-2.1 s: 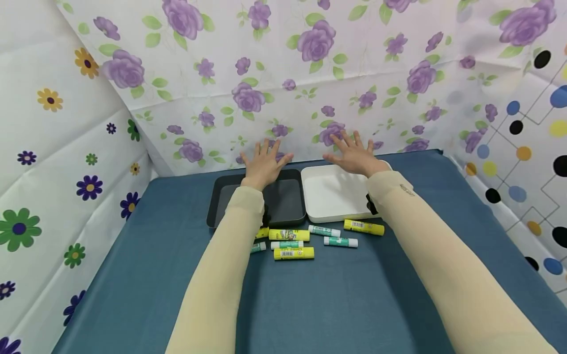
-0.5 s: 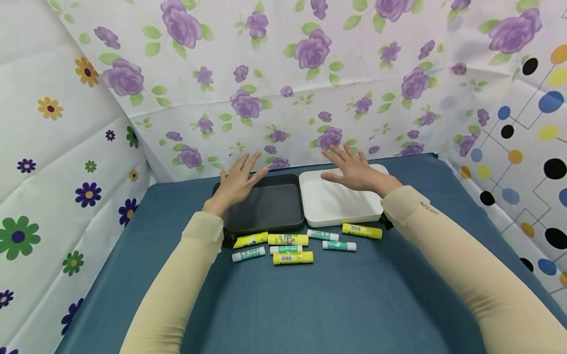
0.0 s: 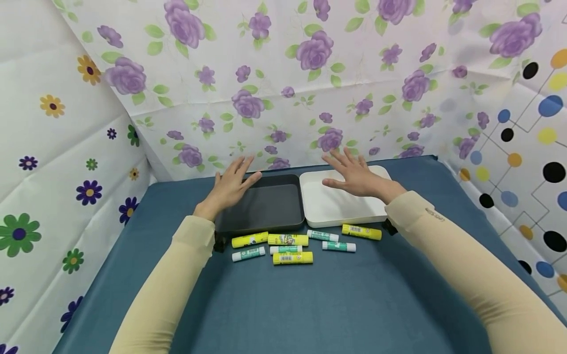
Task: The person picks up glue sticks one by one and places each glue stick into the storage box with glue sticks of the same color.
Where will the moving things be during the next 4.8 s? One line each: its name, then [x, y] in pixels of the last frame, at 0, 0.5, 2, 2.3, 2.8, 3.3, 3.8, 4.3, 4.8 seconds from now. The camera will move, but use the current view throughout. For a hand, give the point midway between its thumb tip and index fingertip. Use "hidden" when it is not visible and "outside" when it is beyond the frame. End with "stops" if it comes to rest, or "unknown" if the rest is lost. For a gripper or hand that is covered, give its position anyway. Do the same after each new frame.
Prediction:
right hand: [320, 169] [318, 175] [319, 197] [320, 201] [322, 212] [327, 220] [327, 230] [326, 237] [325, 241]

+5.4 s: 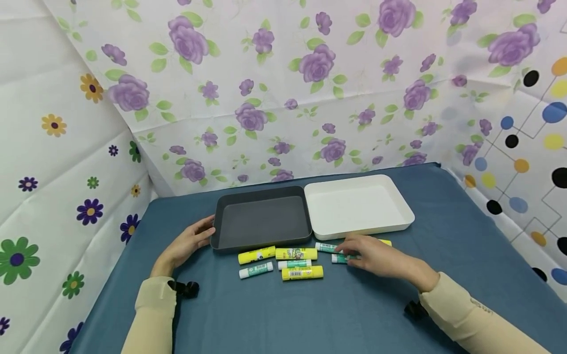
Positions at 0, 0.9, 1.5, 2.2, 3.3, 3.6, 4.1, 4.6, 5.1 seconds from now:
green and white glue stick: [345, 259] [347, 261] [347, 258] [348, 237] [349, 209] [349, 201] [349, 196] [348, 191] [346, 189]
right hand: [335, 256] [336, 261] [337, 255] [339, 235] [343, 207] [344, 199] [343, 194] [340, 189] [339, 188]

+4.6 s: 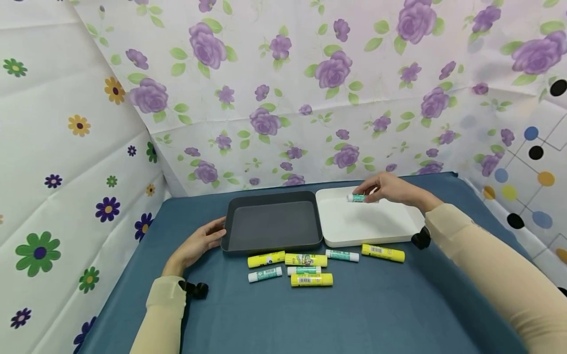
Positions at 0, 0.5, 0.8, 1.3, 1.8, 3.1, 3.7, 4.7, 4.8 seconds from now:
green and white glue stick: [361, 198] [359, 196] [356, 197] [352, 198] [344, 201] [339, 200] stops
right hand: [353, 196] [351, 195] [349, 196] [346, 197] [339, 200] [336, 198] [340, 193] [355, 197] [357, 197]

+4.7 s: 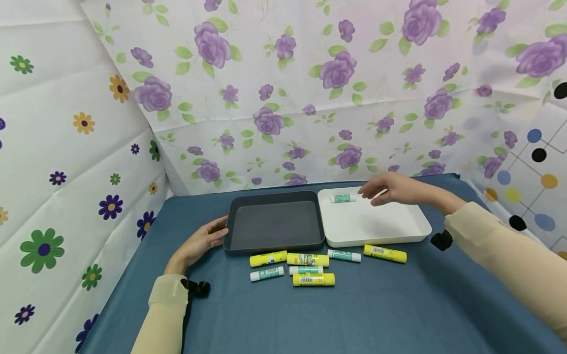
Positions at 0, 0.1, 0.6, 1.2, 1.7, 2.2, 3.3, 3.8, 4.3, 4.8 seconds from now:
right hand: [358, 197] [360, 198] [368, 205] [370, 214] [373, 220] [379, 232] [381, 248] [378, 252] [375, 252] [374, 255]

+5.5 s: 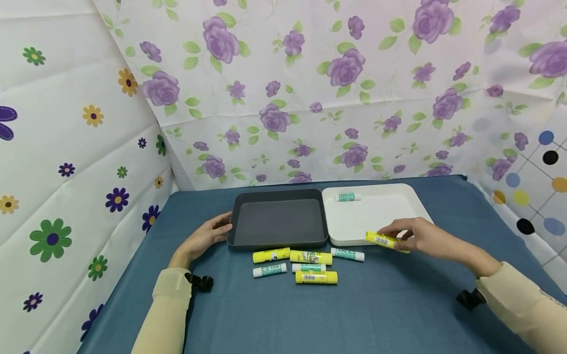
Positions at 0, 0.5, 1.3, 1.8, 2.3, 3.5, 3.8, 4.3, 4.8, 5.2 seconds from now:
yellow glue stick: [388, 242] [372, 222] [360, 210] [353, 200] [342, 194] [317, 186] [310, 185] [300, 185] [295, 188] [294, 190]
right hand: [378, 238] [363, 219] [353, 209] [345, 198] [335, 191] [310, 184] [304, 183] [294, 183] [289, 186] [288, 188]

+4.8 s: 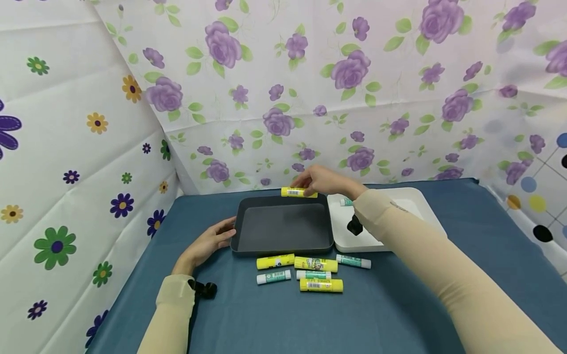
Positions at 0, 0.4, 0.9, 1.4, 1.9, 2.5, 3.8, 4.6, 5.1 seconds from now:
yellow glue stick: [299, 193] [298, 194] [294, 195] [289, 199] [286, 201] [284, 208] [284, 211] [284, 219] [284, 219]
right hand: [293, 190] [292, 193] [288, 193] [283, 196] [280, 200] [279, 205] [280, 206] [282, 208] [286, 203]

